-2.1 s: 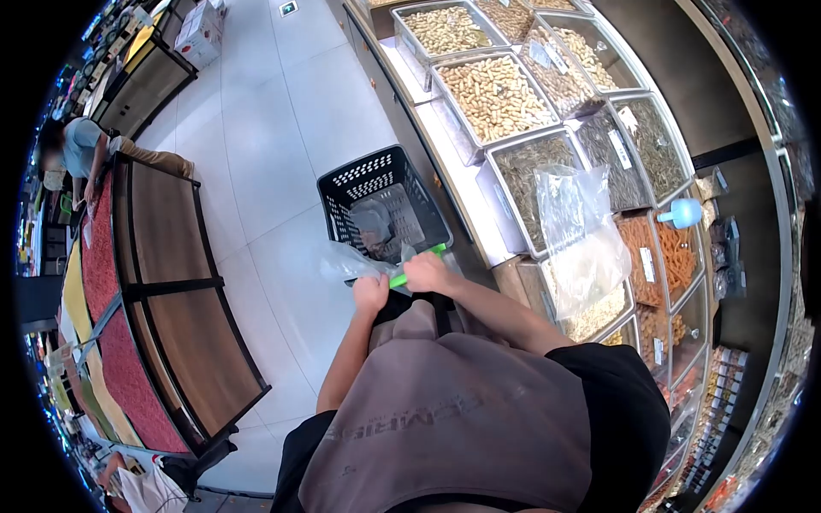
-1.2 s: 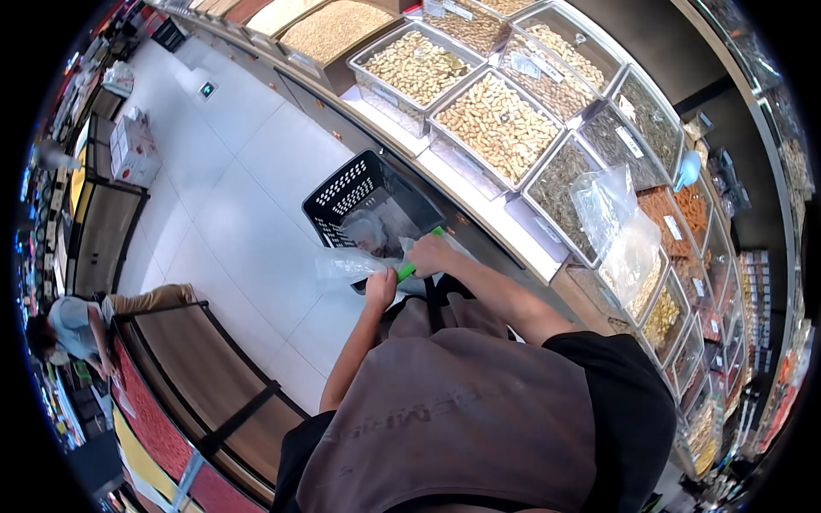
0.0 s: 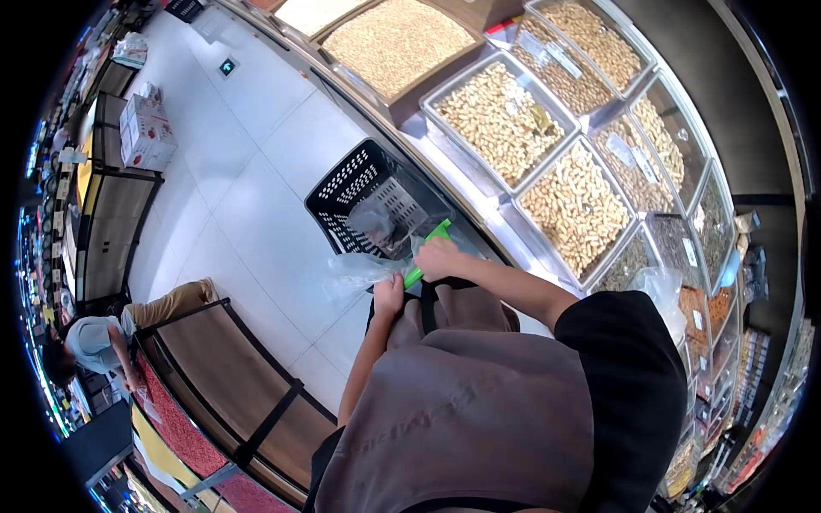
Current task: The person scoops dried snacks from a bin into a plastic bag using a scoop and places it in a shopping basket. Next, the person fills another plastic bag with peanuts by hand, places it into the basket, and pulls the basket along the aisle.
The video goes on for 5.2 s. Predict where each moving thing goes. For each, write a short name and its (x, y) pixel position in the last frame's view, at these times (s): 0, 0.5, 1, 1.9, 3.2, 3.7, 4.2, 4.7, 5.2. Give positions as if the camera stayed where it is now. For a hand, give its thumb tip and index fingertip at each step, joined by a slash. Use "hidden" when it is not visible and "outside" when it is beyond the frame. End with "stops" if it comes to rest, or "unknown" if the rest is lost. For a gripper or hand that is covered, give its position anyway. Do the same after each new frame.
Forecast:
black shopping basket with green handle: (376, 209) (311, 159) (252, 136) (325, 123) outside stops
clear plastic bag: (359, 273) (311, 229) (275, 180) (303, 136) (491, 71) (486, 63) (484, 63) (522, 93) (523, 80)
clear bin lid with knob: (498, 119) (498, 119) (498, 119) (505, 116) (604, 223) (587, 228) (592, 212) stops
left hand: (399, 272)/(398, 284) (351, 215)/(353, 231) (312, 152)/(325, 161) (328, 94)/(338, 93) (514, 90)/(515, 90) (507, 90)/(512, 92) (503, 96)/(511, 97) (493, 125)/(505, 127) (519, 27)/(520, 36)
right hand: (430, 272)/(432, 266) (378, 211)/(382, 205) (317, 171)/(315, 139) (508, 104)/(525, 110) (624, 225)/(621, 240) (608, 220)/(610, 238) (611, 186)/(631, 210) (526, 99)/(520, 99) (519, 105)/(531, 102)

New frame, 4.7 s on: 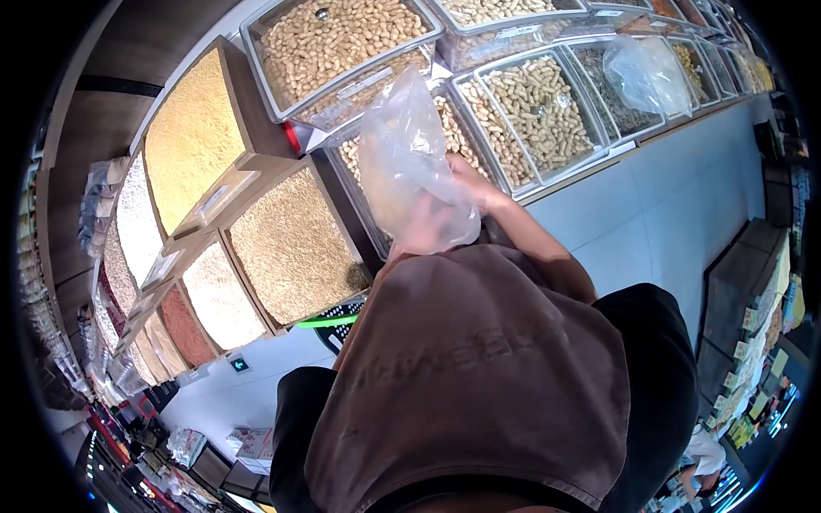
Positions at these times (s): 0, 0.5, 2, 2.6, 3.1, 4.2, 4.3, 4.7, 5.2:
clear plastic bag: (410, 167) (415, 187) (346, 222) (360, 230) (423, 205) (430, 221) (436, 217) (423, 184) (433, 193)
handful of peanuts: hidden hidden hidden hidden hidden (437, 141) (446, 128) (489, 122) (470, 170)
left hand: (446, 217)/(449, 201) (353, 190)/(356, 179) (361, 184)/(361, 192) (390, 199)/(388, 204) (400, 186)/(401, 186) (386, 220)/(387, 215) (395, 201)/(394, 200) (420, 152)/(413, 156) (409, 158)/(417, 164)
right hand: (426, 172)/(416, 168) (434, 186)/(431, 168) (425, 196)/(423, 172) (440, 185)/(426, 171) (433, 179)/(409, 173) (432, 156)/(432, 154) (439, 149)/(437, 145) (460, 114)/(461, 112) (445, 168)/(446, 170)

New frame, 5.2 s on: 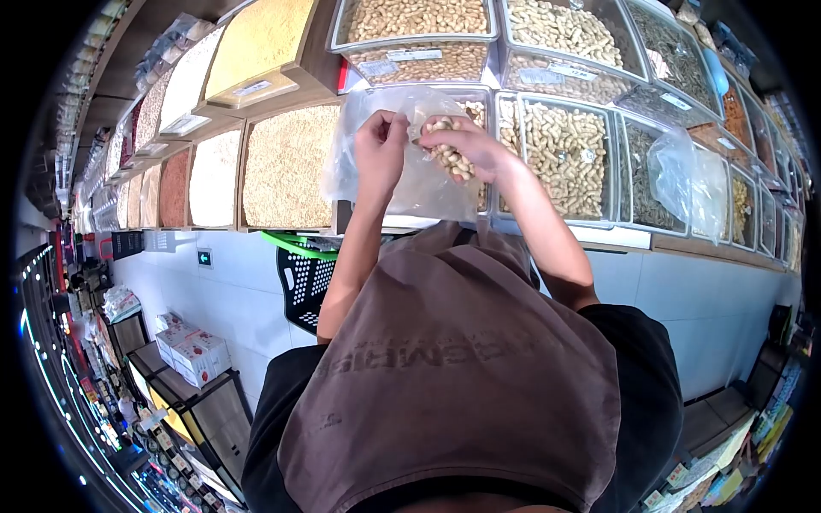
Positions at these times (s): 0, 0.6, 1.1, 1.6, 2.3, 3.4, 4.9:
clear plastic bag: (408, 156) (427, 140) (387, 153) (336, 164) (323, 165) (372, 192) (352, 181)
handful of peanuts: (448, 150) (364, 146) hidden hidden hidden hidden hidden
left hand: (402, 117)/(407, 126) (552, 218)/(543, 217) (484, 164)/(485, 177) (228, 182)/(235, 175) (229, 174)/(201, 175) (349, 221)/(326, 170) (269, 130)/(274, 126)
right hand: (425, 136)/(427, 141) (418, 119)/(410, 132) (340, 156)/(342, 161) (381, 109)/(363, 95) (439, 186)/(445, 145) (433, 131)/(430, 139) (433, 142)/(433, 134)

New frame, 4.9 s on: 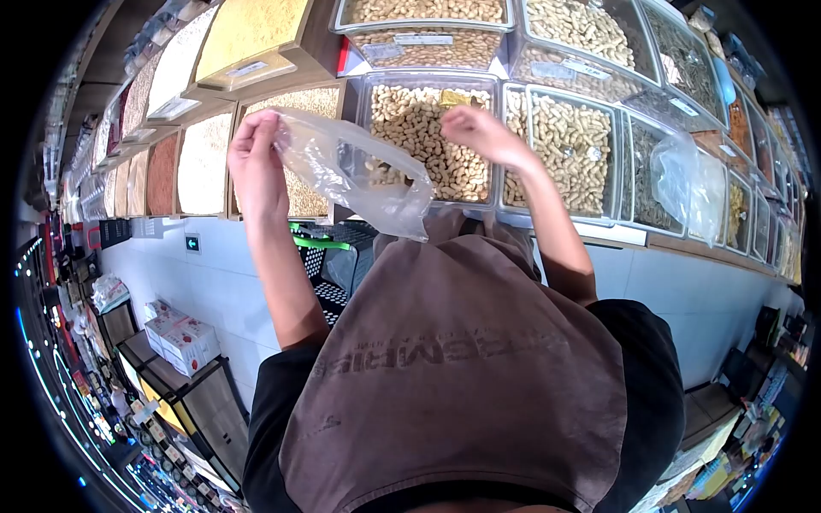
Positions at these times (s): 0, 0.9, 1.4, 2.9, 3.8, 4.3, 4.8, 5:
clear plastic bag: (359, 173) (376, 186) (387, 194) (362, 173) (361, 176) (367, 180) (335, 177) (346, 181)
left hand: (269, 116)/(274, 112) (290, 123)/(296, 122) (306, 130)/(318, 128) (259, 152)/(270, 146) (258, 160)/(270, 153) (269, 159)/(281, 150) (262, 158)/(271, 152) (258, 174)/(267, 168)
right hand: (442, 132)/(441, 123) (441, 163)/(448, 143) (439, 109)/(440, 115) (455, 158)/(445, 130) (441, 157)/(453, 153) (422, 109)/(426, 116) (354, 189)/(345, 170) (418, 138)/(410, 128)

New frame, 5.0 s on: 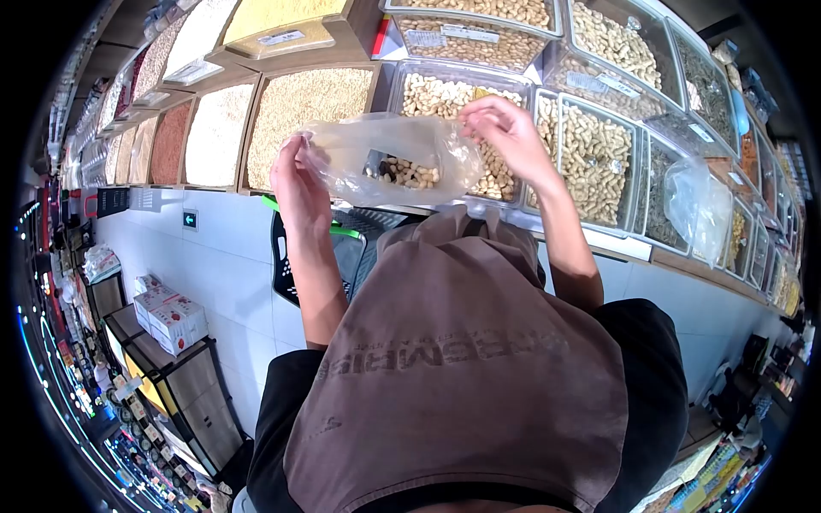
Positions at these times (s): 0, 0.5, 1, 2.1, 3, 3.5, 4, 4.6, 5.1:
clear plastic bag: (387, 159) (379, 153) (359, 151) (399, 124) (400, 136) (297, 102) (368, 273) (363, 358) (401, 278)
left hand: (293, 139)/(303, 135) (284, 136)/(296, 130) (301, 142)/(306, 143) (342, 85)/(344, 90) (337, 85)/(342, 92) (153, 81)/(171, 72) (182, 242)/(197, 240) (261, 374)/(270, 376) (340, 269)/(347, 290)
right hand: (469, 126)/(460, 115) (456, 177)/(466, 139) (441, 167)/(444, 141) (478, 74)/(474, 68) (476, 139)/(490, 137) (674, 52)/(638, 42) (600, 213)/(586, 214) (442, 185)/(435, 136) (438, 172)/(442, 135)

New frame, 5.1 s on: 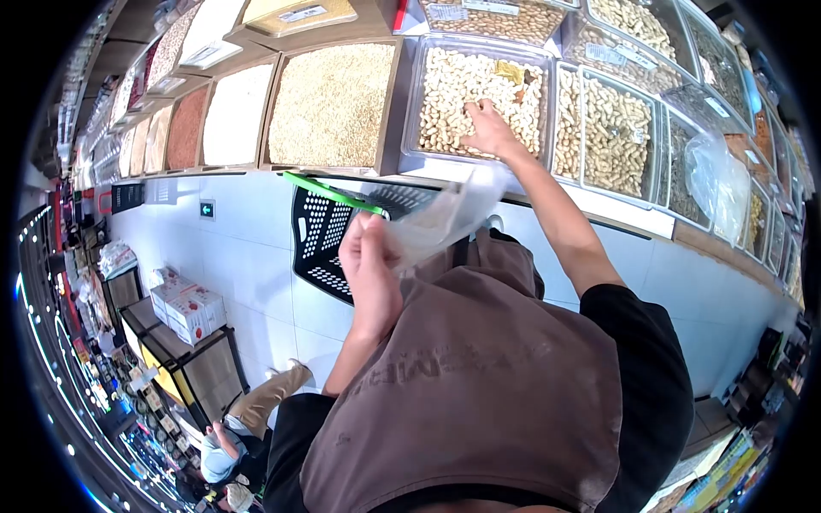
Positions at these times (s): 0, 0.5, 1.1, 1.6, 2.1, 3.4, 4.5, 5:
clear plastic bag: (439, 224) (385, 203) (363, 163) (372, 160) (387, 160) (415, 123) (427, 107) (421, 108)
handful of peanuts: hidden (474, 110) (469, 95) (367, 115) (430, 139) hidden hidden hidden
left hand: (374, 215)/(381, 238) (332, 171)/(331, 203) (325, 144)/(325, 167) (328, 118)/(334, 140) (364, 118)/(366, 140) (384, 82)/(384, 104) (399, 72)/(394, 88) (408, 67)/(410, 78)
right hand: (464, 141)/(467, 104) (467, 115)/(478, 100) (449, 76)/(458, 88) (351, 143)/(370, 141) (430, 155)/(434, 147) (452, 84)/(445, 91) (472, 96)/(469, 100) (432, 72)/(431, 71)

